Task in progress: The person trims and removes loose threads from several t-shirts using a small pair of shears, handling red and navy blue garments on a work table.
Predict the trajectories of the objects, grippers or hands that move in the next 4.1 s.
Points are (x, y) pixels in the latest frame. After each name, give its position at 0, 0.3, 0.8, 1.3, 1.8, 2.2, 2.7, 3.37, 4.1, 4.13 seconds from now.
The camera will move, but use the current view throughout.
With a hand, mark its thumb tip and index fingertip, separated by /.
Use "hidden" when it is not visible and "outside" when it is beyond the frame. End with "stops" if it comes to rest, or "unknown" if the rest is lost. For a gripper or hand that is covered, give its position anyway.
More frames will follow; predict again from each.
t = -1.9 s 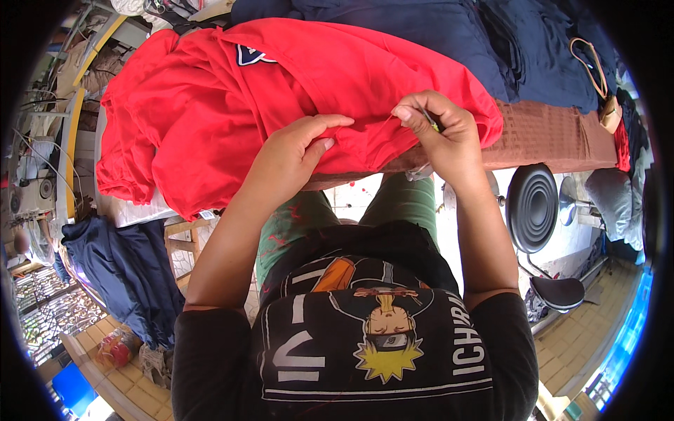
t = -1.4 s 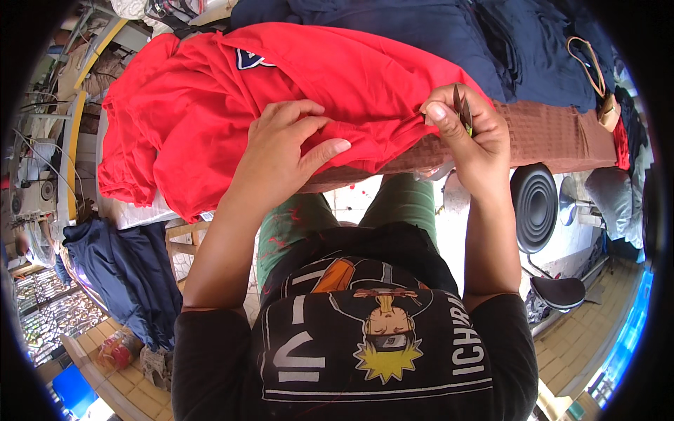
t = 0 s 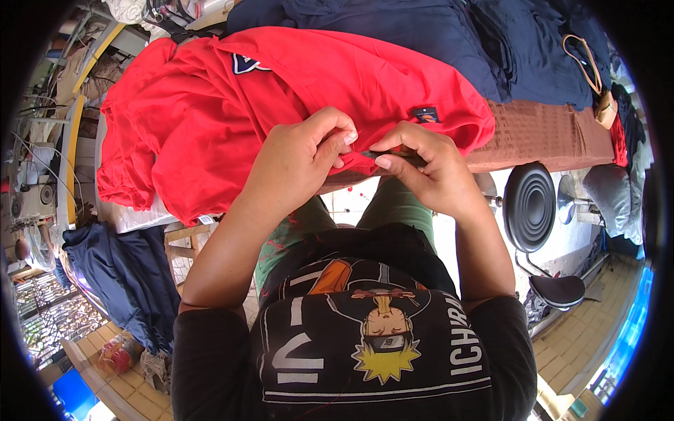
red t-shirt with patch: (305, 114) (306, 114) (307, 108) (305, 110) (306, 111) (305, 107) (303, 110) (304, 110) (244, 134) (244, 134)
small thread shears: (392, 157) (390, 155) (423, 149) (390, 164) (392, 149) (401, 148) (398, 138) (399, 151) (479, 98) (507, 83)
left hand: (350, 136)/(347, 135) (352, 138)/(350, 135) (318, 194)/(301, 204) (343, 149)/(350, 137) (359, 170)/(359, 161) (356, 149)/(354, 143) (355, 139)/(354, 135) (354, 140)/(355, 137) (185, 120)/(207, 129) (197, 119)/(213, 129)
right hand: (380, 161)/(380, 151) (376, 160)/(378, 149) (396, 162)/(393, 142) (365, 170)/(366, 161) (370, 155)/(374, 147) (368, 156)/(370, 141) (385, 152)/(389, 133) (384, 159)/(387, 143) (474, 98)/(474, 76) (486, 88)/(486, 66)

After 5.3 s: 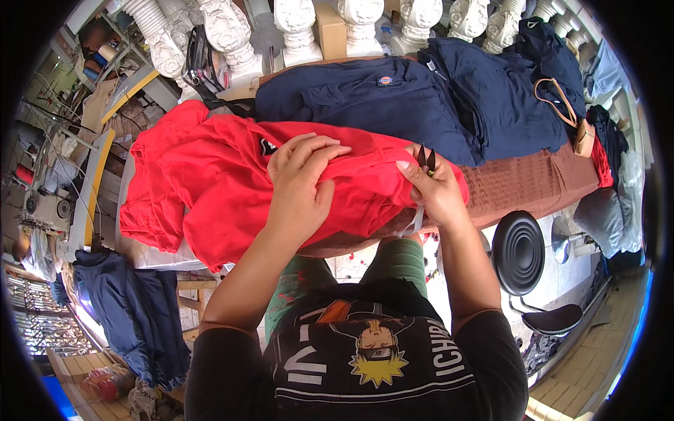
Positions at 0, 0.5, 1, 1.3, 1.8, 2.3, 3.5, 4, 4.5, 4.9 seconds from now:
red t-shirt with patch: (263, 189) (307, 191) (283, 176) (291, 182) (303, 176) (309, 173) (285, 194) (291, 194) stops
small thread shears: (427, 162) (431, 169) (437, 171) (428, 165) (417, 175) (405, 186) (422, 185) (411, 190) (433, 195) (425, 200)
left hand: (325, 180)/(345, 153) (305, 162)/(320, 153) (354, 177)/(361, 167) (375, 198)/(379, 194) (362, 176)/(368, 167) (377, 189)/(379, 175) (377, 191)/(379, 182) (380, 198)/(382, 182) (389, 207)/(394, 179) (379, 196)/(381, 178)
right hand: (401, 163)/(398, 168) (397, 164)/(415, 184) (402, 166)/(416, 188) (395, 167)/(394, 165) (397, 176)/(404, 162) (397, 181)/(397, 173) (412, 194)/(413, 173) (414, 199)/(411, 177) (404, 198)/(410, 178) (403, 206)/(414, 179)

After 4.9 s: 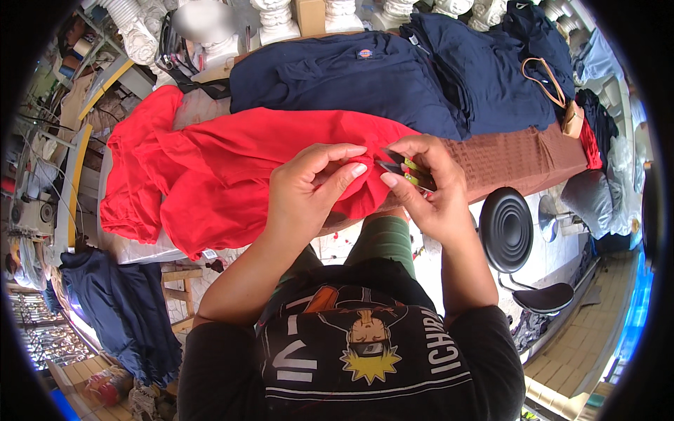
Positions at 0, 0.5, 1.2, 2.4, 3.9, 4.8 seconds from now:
red t-shirt with patch: (263, 168) (299, 158) (292, 144) (260, 93) (328, 145) (328, 116)
small thread shears: (408, 172) (455, 137) hidden outside (424, 166) (539, 52)
left hand: (357, 169)/(359, 150) (258, 101)/(261, 85) outside/(406, 383) (150, 10)/(149, 5) (390, 175)/(396, 156) (215, 102)/(211, 84)
right hand: (384, 179)/(395, 149) (421, 137)/(436, 124) (471, 315)/(443, 304) outside (404, 168)/(403, 166) (520, 42)/(518, 37)

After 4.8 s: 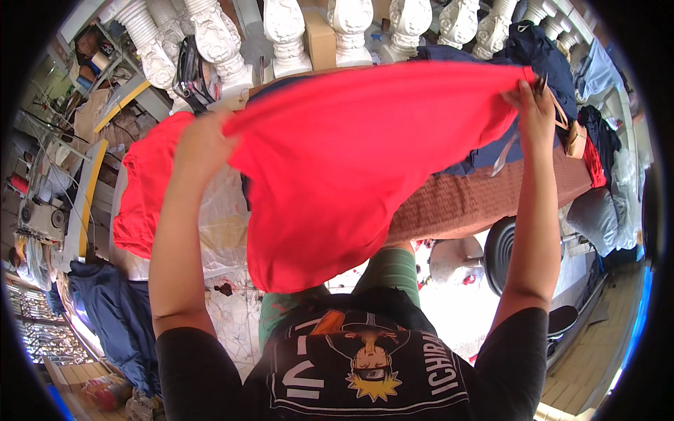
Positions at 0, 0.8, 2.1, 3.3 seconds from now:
red t-shirt with patch: (342, 158) (355, 189) (311, 179) (50, 170)
small thread shears: (541, 86) (510, 164) (489, 180) (489, 180)
left hand: (237, 136)/(233, 118) (335, 220)/(336, 203) (318, 116)/(316, 104) (29, 249)/(31, 253)
right hand: (523, 78)/(521, 72) (501, 155)/(492, 143) (366, 191)/(366, 198) (161, 11)/(166, 13)

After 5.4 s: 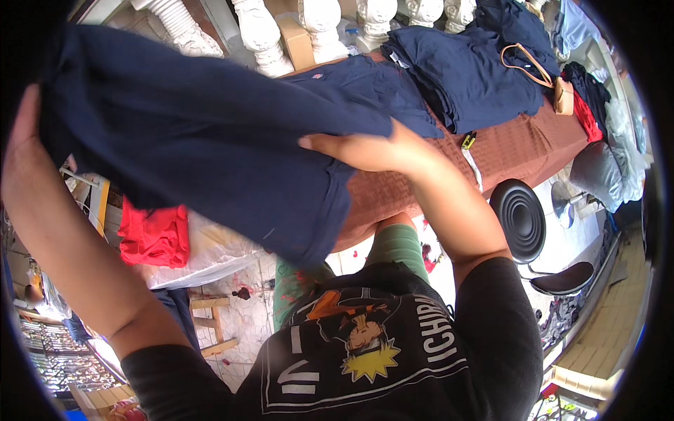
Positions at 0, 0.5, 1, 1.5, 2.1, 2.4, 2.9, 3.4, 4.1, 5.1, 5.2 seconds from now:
small thread shears: (469, 140) (469, 140) (464, 140) (470, 142) (372, 170) (377, 186) (378, 187) (370, 187) (371, 174) (370, 186) (376, 171)
navy t-shirt with barcode sticker: (205, 137) (336, 142) (333, 152) (325, 141) (306, 162) (303, 167) (304, 168) (303, 167) (305, 161) stops
right hand: (300, 137)/(306, 115) (441, 149)/(444, 146) (463, 145)/(465, 142) (473, 142)/(474, 137) (370, 179)/(375, 175) (375, 193)/(380, 193) (376, 193)/(380, 194) (370, 195)/(377, 194) (367, 181)/(374, 183) (366, 192)/(374, 190) (371, 180)/(379, 182)

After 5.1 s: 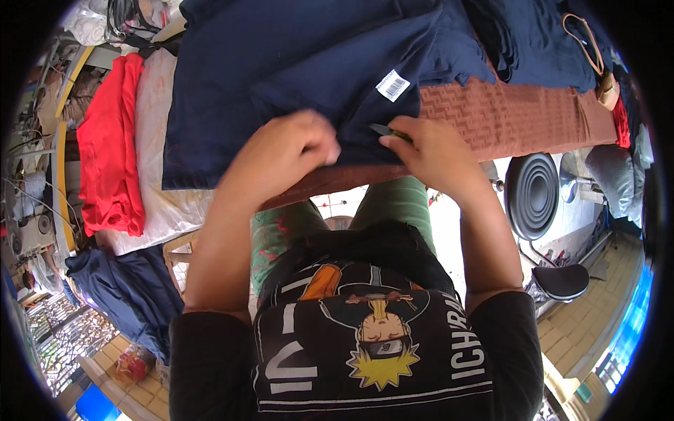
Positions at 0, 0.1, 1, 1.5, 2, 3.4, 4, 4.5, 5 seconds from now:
small thread shears: (392, 133) (407, 115) (381, 123) (349, 122) (354, 110) (382, 133) (380, 144) (392, 126) (405, 129)
navy t-shirt with barcode sticker: (292, 86) (292, 86) (285, 78) (305, 55) (321, 40) (286, 81) (283, 86) (266, 86) (268, 65)
left hand: (328, 142)/(324, 132) (308, 159)/(301, 153) (342, 107)/(339, 106) (334, 108)/(331, 106) (328, 154)/(327, 124) (343, 142)/(338, 130) (338, 146)/(338, 137) (293, 153)/(290, 164) (343, 120)/(354, 109)
right hand: (383, 140)/(395, 137) (395, 126)/(406, 128) (374, 130)/(377, 134) (353, 134)/(360, 126) (358, 130)/(362, 113) (372, 138)/(375, 122) (373, 151)/(374, 133) (381, 135)/(384, 114) (393, 125)/(395, 118)

